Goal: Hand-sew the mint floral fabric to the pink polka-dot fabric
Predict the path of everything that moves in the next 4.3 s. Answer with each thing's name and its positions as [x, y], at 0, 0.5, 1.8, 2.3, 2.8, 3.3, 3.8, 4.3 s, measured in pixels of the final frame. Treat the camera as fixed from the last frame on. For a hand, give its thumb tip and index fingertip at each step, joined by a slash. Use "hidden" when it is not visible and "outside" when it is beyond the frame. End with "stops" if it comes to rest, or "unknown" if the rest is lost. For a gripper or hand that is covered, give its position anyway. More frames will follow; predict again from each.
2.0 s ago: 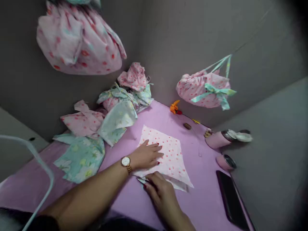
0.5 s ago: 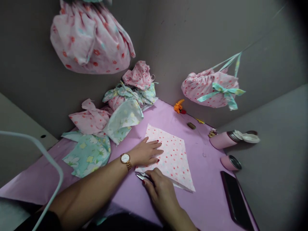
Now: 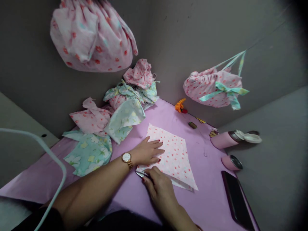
pink polka-dot fabric square: [171, 157] [169, 156] [164, 154] [164, 154] [164, 154] [169, 158] [188, 156] [234, 163]
pink thread snips: [143, 175] [144, 176] [223, 184] stops

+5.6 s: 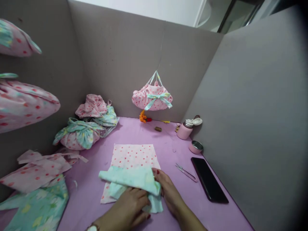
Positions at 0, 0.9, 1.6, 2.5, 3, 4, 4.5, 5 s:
mint floral fabric square: [134, 183] [137, 184] [135, 167] [134, 167] [137, 172] [137, 173] stops
left hand: [150, 205]/[154, 202] [117, 167]/[115, 173] [121, 152]/[114, 140] [120, 177]/[115, 166] [116, 184]/[114, 170] [122, 147]/[121, 140] [121, 148]/[125, 141] [122, 149]/[126, 146]
right hand: [156, 171]/[150, 169] [155, 166]/[152, 158] [151, 152]/[153, 144] [153, 162]/[156, 152] [157, 169]/[159, 159] [152, 148]/[153, 143] [151, 149]/[153, 144] [151, 149]/[153, 145]

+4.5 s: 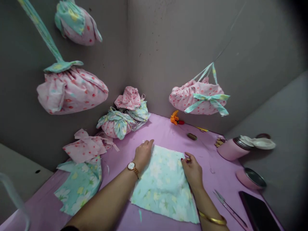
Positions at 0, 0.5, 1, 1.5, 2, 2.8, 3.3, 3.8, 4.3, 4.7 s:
left hand: [149, 147]/[154, 141] [150, 149]/[154, 146] [150, 149]/[153, 149] [150, 146]/[154, 143] [150, 148]/[153, 147] [150, 148]/[152, 149] [150, 148]/[153, 147] [150, 145]/[153, 142] [154, 145]/[154, 140] [181, 169]/[182, 160]
right hand: [183, 159]/[185, 153] [183, 159]/[184, 155] [184, 159]/[183, 155] [185, 158]/[184, 155] [184, 159]/[183, 156] [182, 159]/[183, 156] [183, 158]/[183, 155] [188, 160]/[184, 154] [195, 157]/[194, 153] [195, 154]/[193, 155]

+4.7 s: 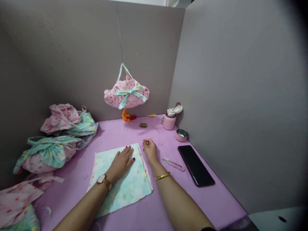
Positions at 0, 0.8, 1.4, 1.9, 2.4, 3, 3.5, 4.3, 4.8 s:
pink polka-dot fabric square: [146, 167] [147, 171] [146, 172] [87, 197] [87, 197] [87, 197] [87, 197] [87, 197] [83, 208]
mint floral fabric square: [124, 180] [126, 178] [124, 179] [116, 178] [114, 172] [115, 171] [114, 170] [117, 174] [120, 178]
left hand: [133, 158]/[135, 150] [136, 145]/[135, 144] [130, 144]/[133, 142] [147, 176]/[144, 175] [129, 168]/[130, 172] [135, 178]/[136, 175] [129, 174]/[130, 179] [136, 188]/[142, 185] [101, 154]/[105, 150]
right hand: [143, 140]/[143, 140] [141, 147]/[138, 146] [136, 146]/[135, 150] [138, 146]/[136, 144] [137, 144]/[137, 144] [140, 141]/[139, 142] [140, 141]/[139, 143] [140, 142]/[138, 146] [133, 146]/[135, 141]

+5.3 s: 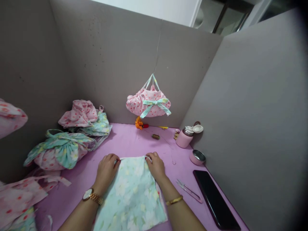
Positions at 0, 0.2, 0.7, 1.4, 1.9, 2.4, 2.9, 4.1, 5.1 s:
mint floral fabric square: [132, 192] [132, 193] [131, 195] [132, 195] [132, 193] [132, 192] [134, 195] [132, 197] [125, 201]
left hand: [119, 161]/[120, 162] [118, 161]/[120, 162] [118, 160]/[120, 162] [118, 161]/[119, 162] [118, 161]/[119, 162] [119, 160]/[119, 162] [118, 161]/[119, 163] [135, 168]/[138, 169] [123, 170]/[127, 170]
right hand: [148, 158]/[146, 156] [150, 158]/[147, 157] [148, 159]/[146, 158] [149, 160]/[147, 156] [152, 161]/[150, 155] [150, 159]/[150, 159] [150, 159]/[149, 160] [138, 173]/[138, 161] [155, 174]/[153, 173]

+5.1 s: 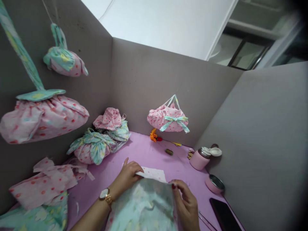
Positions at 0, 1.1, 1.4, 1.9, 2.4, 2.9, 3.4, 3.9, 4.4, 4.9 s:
pink polka-dot fabric square: [111, 218] [124, 209] [132, 201] [136, 218] [131, 220] [119, 222] [108, 230] [110, 229] outside outside
mint floral fabric square: [144, 205] [156, 212] [164, 215] [170, 221] [178, 223] outside [145, 227] [145, 225] [149, 226] [148, 229]
left hand: [142, 176]/[146, 177] [141, 171]/[142, 171] [145, 180]/[143, 165] [144, 180]/[141, 166] [140, 180]/[135, 162] [137, 177]/[131, 165] [131, 177]/[129, 171] [132, 181]/[131, 174] [136, 181]/[132, 180] [135, 181]/[135, 180]
right hand: [175, 185]/[173, 184] [194, 185]/[193, 187] [201, 187]/[197, 190] [214, 195]/[209, 197] [225, 202]/[221, 205] [191, 193]/[189, 195] [170, 193]/[169, 196] [172, 190]/[171, 192] [176, 193]/[175, 195] [178, 196]/[178, 200]

